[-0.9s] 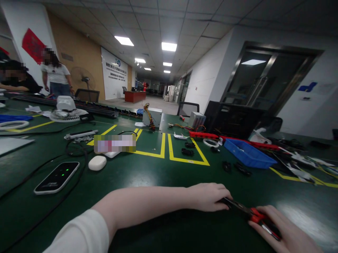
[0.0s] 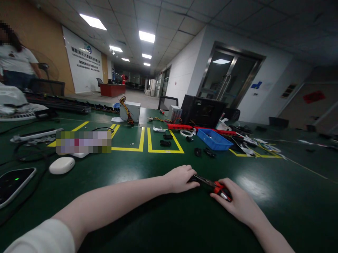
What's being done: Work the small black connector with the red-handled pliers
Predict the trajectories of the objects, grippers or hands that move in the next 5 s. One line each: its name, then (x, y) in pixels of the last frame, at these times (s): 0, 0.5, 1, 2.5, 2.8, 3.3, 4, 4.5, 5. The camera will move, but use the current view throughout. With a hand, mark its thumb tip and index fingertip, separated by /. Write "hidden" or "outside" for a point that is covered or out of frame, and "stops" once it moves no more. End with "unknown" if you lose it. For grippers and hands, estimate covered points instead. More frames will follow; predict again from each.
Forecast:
red-handled pliers: (217, 188) (200, 169) (204, 166) (201, 172) (201, 173) (196, 170) stops
small black connector: (193, 179) (180, 167) (180, 167) (179, 169) stops
left hand: (200, 185)/(197, 176) (188, 176)/(181, 166) (187, 173)/(179, 166) (186, 176)/(182, 170) stops
right hand: (213, 193)/(216, 185) (203, 174)/(200, 169) (206, 170)/(202, 166) (203, 174)/(201, 173) (201, 174)/(201, 174) (198, 168)/(200, 173) stops

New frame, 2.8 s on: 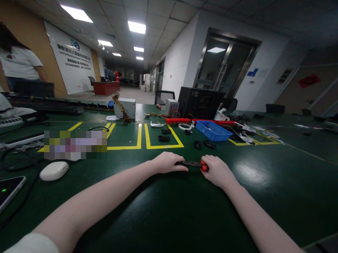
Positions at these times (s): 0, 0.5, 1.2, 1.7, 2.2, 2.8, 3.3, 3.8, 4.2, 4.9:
right hand: (203, 167)/(202, 167) (199, 161)/(202, 166) (198, 162)/(203, 168) (198, 162)/(202, 169) (198, 162)/(202, 169) (198, 162)/(202, 169) (193, 172)/(203, 170) (194, 171)/(204, 170) (195, 170)/(204, 170) (198, 171)/(203, 170)

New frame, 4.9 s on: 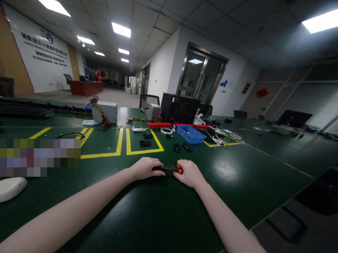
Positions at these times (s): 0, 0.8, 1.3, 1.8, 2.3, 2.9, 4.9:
right hand: (174, 171)/(179, 170) (174, 171)/(179, 171) (175, 171)/(180, 170) (175, 171)/(180, 170) (172, 172)/(180, 170) (169, 173)/(175, 169) (250, 177)/(238, 171)

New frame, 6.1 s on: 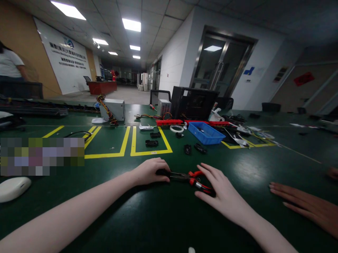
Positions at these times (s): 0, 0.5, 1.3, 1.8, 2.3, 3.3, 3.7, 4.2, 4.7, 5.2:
red-handled pliers: (192, 179) (189, 176) (188, 171) (190, 170) (190, 172) stops
left hand: (169, 181)/(171, 173) (169, 180)/(171, 173) (168, 178)/(169, 169) (167, 172)/(168, 172) (168, 171)/(168, 172) (167, 172)/(169, 170) (167, 174)/(170, 168) stops
right hand: (197, 192)/(196, 169) (188, 181)/(190, 173) (186, 176)/(189, 168) (187, 176)/(192, 168) (188, 179)/(192, 171) (187, 181)/(192, 175) stops

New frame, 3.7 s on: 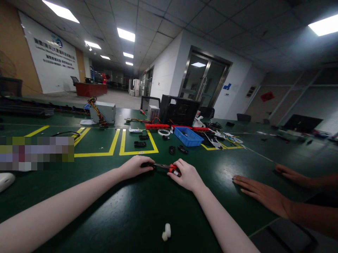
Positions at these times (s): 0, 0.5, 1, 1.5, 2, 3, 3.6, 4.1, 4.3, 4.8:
right hand: (169, 173)/(173, 168) (169, 172)/(174, 168) (168, 172)/(172, 167) (168, 173)/(172, 168) (168, 173)/(173, 169) (169, 175)/(174, 168) (176, 174)/(174, 168) (178, 166)/(173, 161) (175, 163)/(170, 159) (166, 164)/(170, 160)

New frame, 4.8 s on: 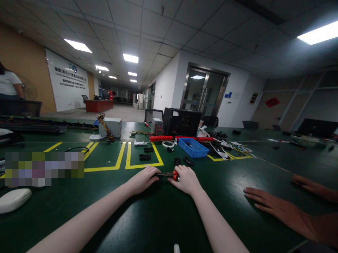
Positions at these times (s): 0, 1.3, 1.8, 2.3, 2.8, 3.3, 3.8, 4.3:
right hand: (171, 178)/(175, 173) (169, 179)/(177, 180) stops

